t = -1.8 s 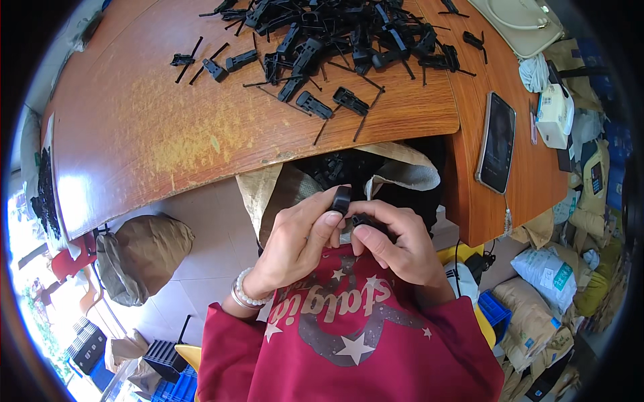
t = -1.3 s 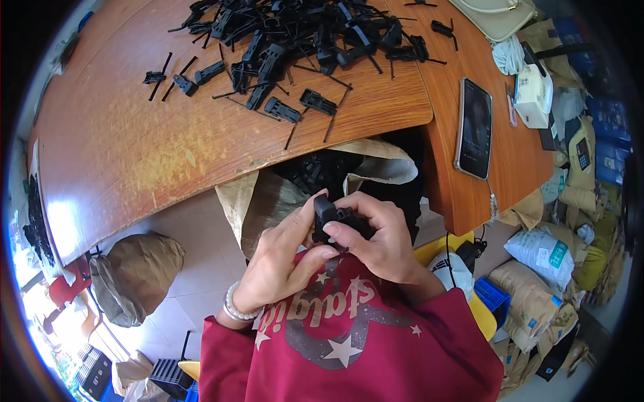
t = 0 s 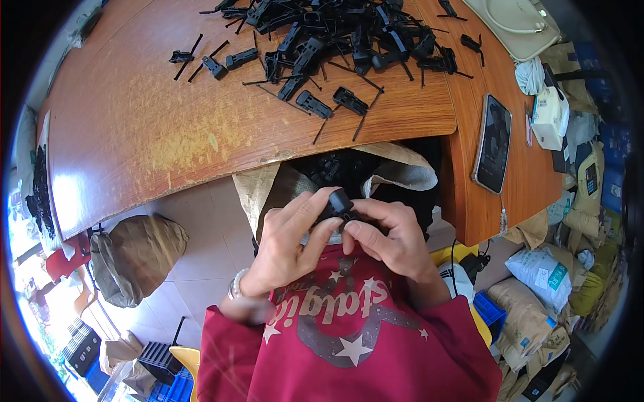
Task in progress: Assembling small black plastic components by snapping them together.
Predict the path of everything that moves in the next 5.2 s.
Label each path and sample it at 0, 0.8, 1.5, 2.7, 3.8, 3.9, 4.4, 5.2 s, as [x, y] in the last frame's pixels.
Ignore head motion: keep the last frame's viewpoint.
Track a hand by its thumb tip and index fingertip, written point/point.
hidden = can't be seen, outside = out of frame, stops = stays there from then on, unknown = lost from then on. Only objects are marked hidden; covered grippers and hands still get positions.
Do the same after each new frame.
black plastic block tool: [364, 220] [371, 202] [362, 228] [361, 213] [366, 234] [370, 232] [365, 256] [368, 211]
black plastic clip: [350, 100] [338, 195] [340, 223] [334, 212] hidden hidden hidden hidden
black plastic clip: [314, 105] [314, 105] [314, 105] [314, 105] [340, 247] [343, 238] [341, 253] [339, 214]
left hand: [334, 222]/[334, 191] [325, 206]/[322, 193] [324, 224]/[339, 219] [336, 224]/[330, 203] [333, 255]/[330, 218] [334, 250]/[339, 223] [328, 248]/[334, 237] [340, 237]/[334, 203]
right hand: [352, 223]/[340, 208] [335, 218]/[331, 186] [336, 243]/[327, 218] [337, 215]/[346, 221] [340, 258]/[329, 236] [338, 266]/[325, 238] [336, 270]/[325, 238] [334, 216]/[347, 217]

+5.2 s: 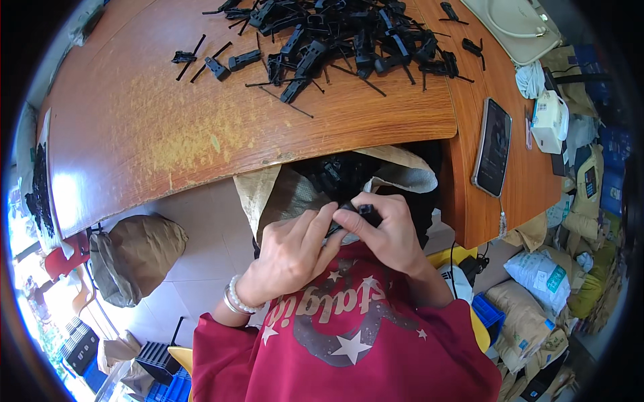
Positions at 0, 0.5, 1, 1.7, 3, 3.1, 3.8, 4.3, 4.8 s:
black plastic block tool: [368, 213] [359, 230] [360, 232] [372, 125] [382, 200] [380, 207] [380, 204] [372, 199] [368, 220]
black plastic clip: hidden hidden hidden hidden [348, 214] [349, 217] [334, 204] [338, 221] [334, 219]
pile of black plastic clips: [340, 38] [340, 38] [340, 38] [345, 30] [344, 67] stops
left hand: [340, 239]/[335, 205] [334, 230]/[338, 198] [333, 225]/[337, 194] [332, 17]/[328, 1] [330, 237]/[337, 197] [335, 240]/[347, 212] [326, 226]/[333, 187] [344, 252]/[334, 210] [336, 229]/[337, 202]
right hand: [335, 218]/[348, 219] [350, 239]/[340, 219] [354, 229]/[338, 215] [343, 122]/[352, 102] [349, 222]/[343, 201] [348, 232]/[339, 209] [344, 210]/[343, 196] [345, 196]/[353, 223] [333, 216]/[346, 221]

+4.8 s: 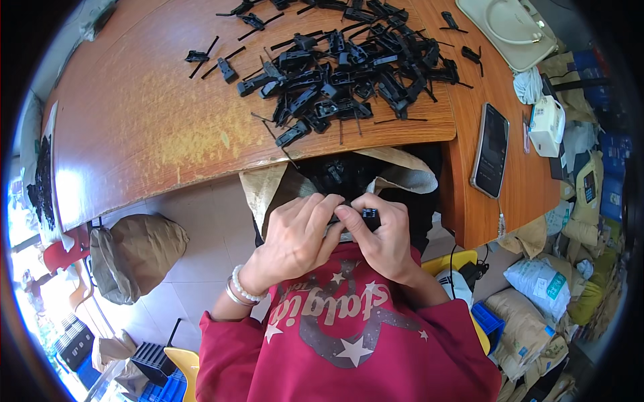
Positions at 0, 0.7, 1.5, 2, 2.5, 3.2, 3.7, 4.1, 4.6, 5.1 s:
black plastic block tool: [369, 216] [371, 213] [380, 197] [367, 230] [368, 241] [372, 224] [365, 224] [364, 216] [363, 215] [380, 199]
black plastic clip: hidden [272, 88] [346, 207] [337, 231] [335, 232] [342, 209] [338, 208] [340, 204] hidden hidden
black plastic clip: [226, 69] [226, 69] [226, 69] [226, 69] [226, 69] [226, 69] [226, 69] [226, 69] [226, 69] [205, 88]
left hand: [339, 226]/[340, 198] [271, 99]/[265, 87] [327, 223]/[333, 200] [329, 244]/[340, 225] [326, 234]/[340, 224] [332, 230]/[335, 197] [338, 229]/[338, 203] [338, 226]/[339, 196] [215, 72]/[215, 66] [210, 106]/[201, 90]
right hand: [336, 212]/[348, 217] [337, 207]/[342, 210] [340, 227]/[338, 193] [334, 252]/[329, 225] [343, 247]/[330, 218] [340, 220]/[352, 211] [350, 233]/[346, 215] [349, 227]/[345, 219] [350, 218]/[345, 201] [351, 200]/[355, 192]

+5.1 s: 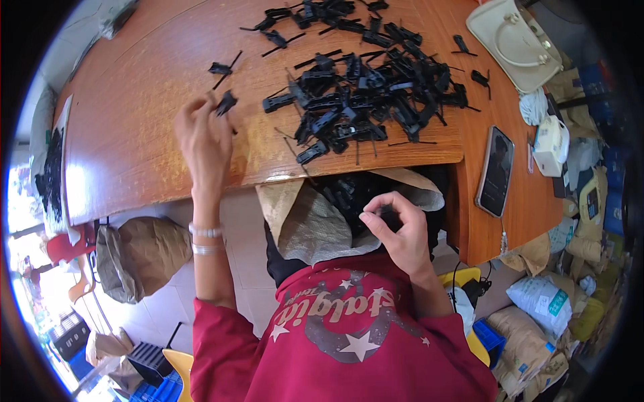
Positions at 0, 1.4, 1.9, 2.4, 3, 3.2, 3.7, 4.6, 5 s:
black plastic block tool: [388, 216] [406, 219] [377, 239] [377, 243] [383, 234] [385, 230] [390, 222] [367, 257] [386, 230]
black plastic clip: [225, 103] [367, 220] [353, 222] [357, 223] [346, 209] hidden hidden hidden hidden
black plastic clip: [219, 68] [219, 68] [219, 68] [219, 68] [219, 68] [219, 68] [362, 228] [352, 255] [346, 235]
left hand: [229, 120]/[221, 104] [352, 254]/[358, 205] [352, 237]/[358, 205] [346, 242]/[356, 210] [309, 168]/[306, 153] [220, 83]/[213, 82] [326, 255]/[338, 240] [341, 262]/[356, 247] [335, 243]/[345, 211]
right hand: [362, 217]/[366, 209] [369, 220]/[375, 217] [372, 242]/[358, 235] [359, 248]/[354, 231] [369, 233]/[362, 218] [367, 240]/[358, 222] [358, 245]/[348, 224] [345, 273]/[338, 248] [358, 233]/[359, 219]

